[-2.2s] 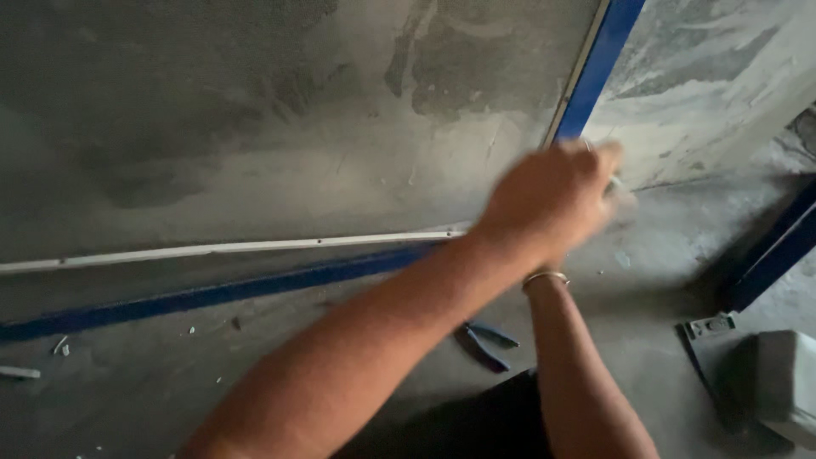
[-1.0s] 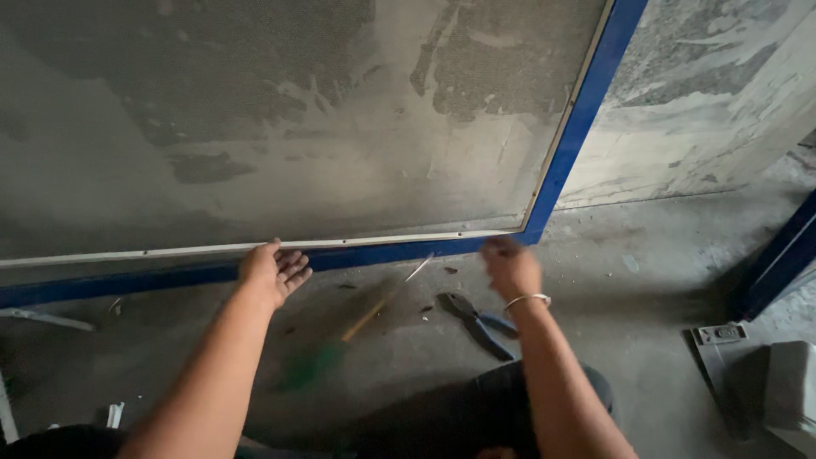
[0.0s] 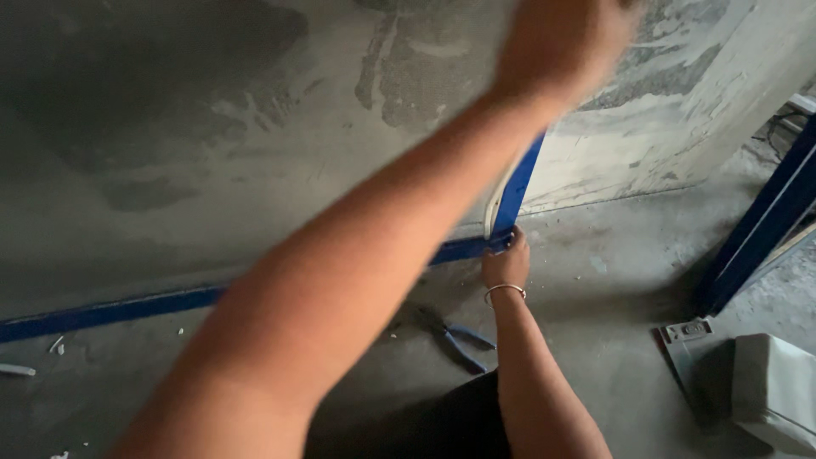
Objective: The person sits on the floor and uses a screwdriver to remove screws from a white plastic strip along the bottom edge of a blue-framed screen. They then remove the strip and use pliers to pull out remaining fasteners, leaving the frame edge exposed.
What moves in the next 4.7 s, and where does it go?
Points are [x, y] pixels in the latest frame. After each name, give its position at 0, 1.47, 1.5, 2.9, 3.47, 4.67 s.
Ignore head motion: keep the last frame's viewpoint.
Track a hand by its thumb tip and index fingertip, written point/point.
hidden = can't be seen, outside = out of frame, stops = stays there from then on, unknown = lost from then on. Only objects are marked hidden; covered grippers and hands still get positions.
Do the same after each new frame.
blue-framed mesh screen: [274, 134] [240, 145] [240, 147] [293, 140] [264, 145] [188, 153]
long white plastic strip: [516, 159] [403, 81] [430, 74] [662, 261] [592, 248] hidden
left hand: outside [421, 98]/[426, 80] [440, 90]/[445, 74] [645, 258]/[646, 262] [534, 261]/[540, 246] unknown

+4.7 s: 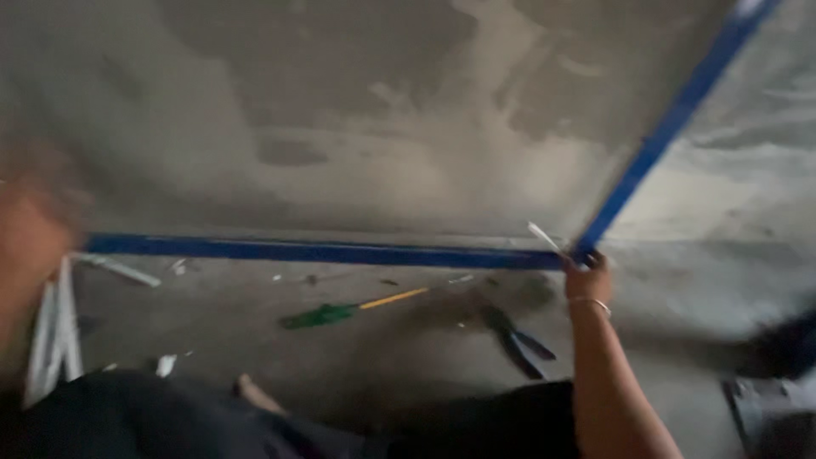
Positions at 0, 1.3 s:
blue-framed mesh screen: [357, 128] [403, 158]
short white plastic strip piece: [546, 238] [536, 253]

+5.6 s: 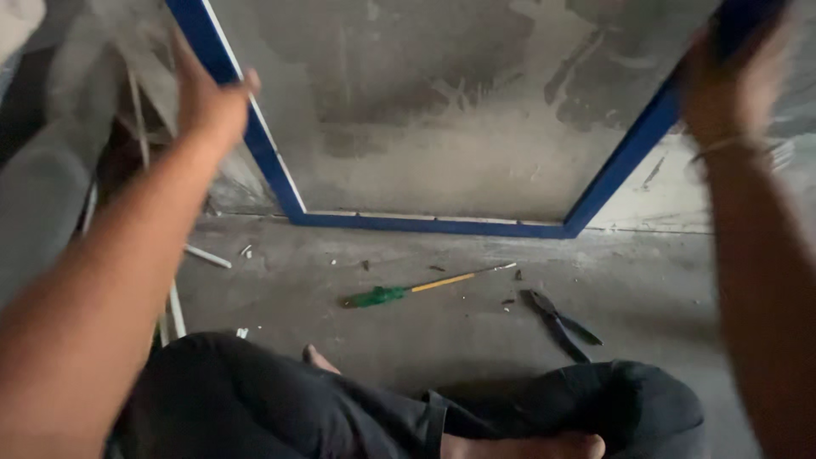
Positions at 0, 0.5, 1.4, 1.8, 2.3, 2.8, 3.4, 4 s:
blue-framed mesh screen: [446, 102] [432, 120] stops
green-handled screwdriver: [418, 288] [418, 288] [363, 250] [367, 232] [486, 161] [496, 154] [511, 147] [514, 148]
blue-handled pliers: [558, 323] [558, 323] [514, 278] [468, 289] [465, 293] [465, 293] [460, 298] [555, 249]
left hand: [259, 67]/[171, 7] [362, 250]/[332, 213] [305, 228]/[318, 235] [314, 192]/[319, 214] [494, 116]/[480, 140] [513, 113]/[496, 139] [546, 124]/[521, 151] [549, 134]/[520, 159]

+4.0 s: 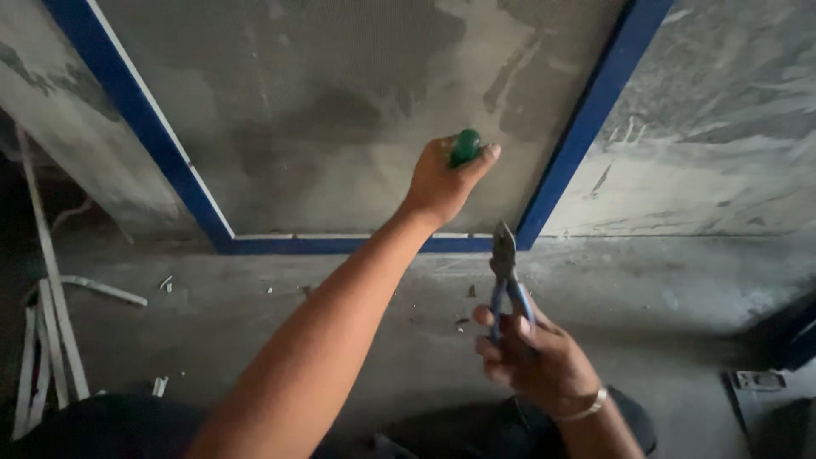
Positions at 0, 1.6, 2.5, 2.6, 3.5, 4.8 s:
green-handled screwdriver: [459, 166] [470, 161] [471, 153] [471, 160] [431, 298] [475, 291]
blue-handled pliers: [506, 280] hidden [527, 307] stops
left hand: [496, 150]/[466, 177] [504, 150]/[485, 166] [504, 141]/[484, 159] [504, 146]/[490, 155] [394, 237]/[399, 210] [404, 247]/[405, 215]
right hand: [517, 321]/[499, 278] [566, 135]/[586, 128] [521, 281]/[532, 256] [543, 174]/[527, 175] [415, 366]/[398, 345] [500, 317]/[481, 278]

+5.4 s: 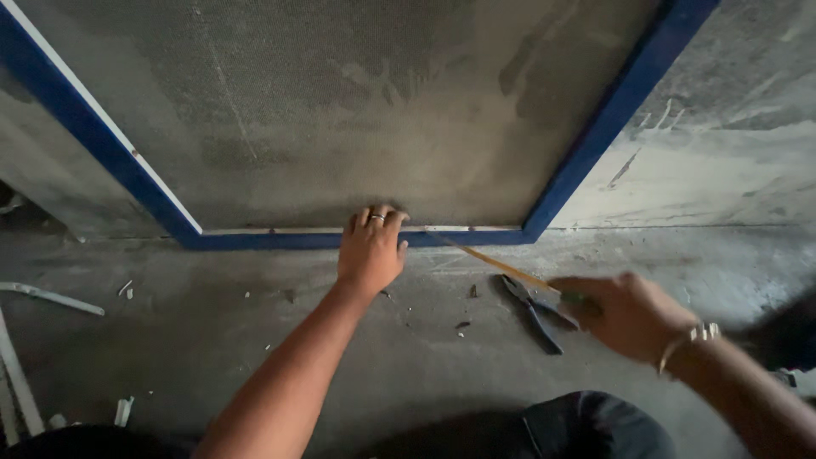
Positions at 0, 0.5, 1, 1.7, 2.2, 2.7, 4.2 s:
green-handled screwdriver: [523, 277] [494, 180] [481, 153] [482, 162] [483, 161] [481, 187] [511, 272]
blue-handled pliers: [535, 310] [535, 310] [527, 310] [629, 106] [582, 131] [572, 308] [572, 308]
left hand: [402, 244]/[402, 216] [525, 189]/[502, 135] [518, 158]/[515, 162] [518, 175]/[522, 174] [520, 170]/[525, 166] [373, 243]/[364, 216] [347, 254]/[342, 225]
right hand: [559, 309]/[553, 289] [476, 68]/[489, 83] [525, 331]/[541, 309] [613, 140]/[614, 119] [600, 183]/[604, 171] [568, 263]/[591, 251] [553, 290]/[530, 268]

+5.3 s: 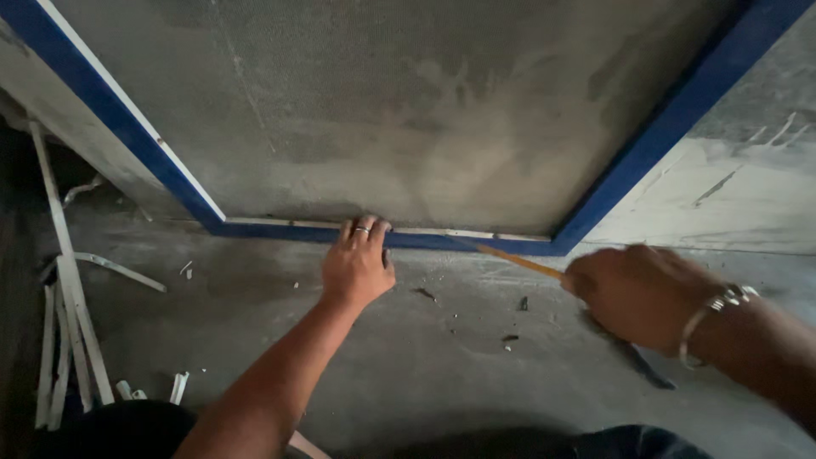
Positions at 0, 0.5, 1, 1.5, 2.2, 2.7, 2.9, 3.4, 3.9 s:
green-handled screwdriver: [555, 273] [537, 316] [542, 293] [539, 301] [534, 297] [548, 295] [544, 296] [505, 235] [537, 308]
left hand: [383, 254]/[381, 224] [389, 255]/[381, 225] [398, 246]/[379, 220] [398, 248]/[379, 221] [413, 235]/[377, 215] [416, 229]/[379, 201] [416, 229]/[377, 204] [411, 233]/[378, 209] [404, 245]/[381, 216]
right hand: [576, 298]/[590, 302] [563, 347]/[557, 333] [576, 321]/[555, 296] [578, 338]/[547, 300] [570, 338]/[548, 299] [581, 336]/[558, 293] [569, 330]/[548, 292] [517, 237]/[539, 259] [553, 348]/[532, 311]

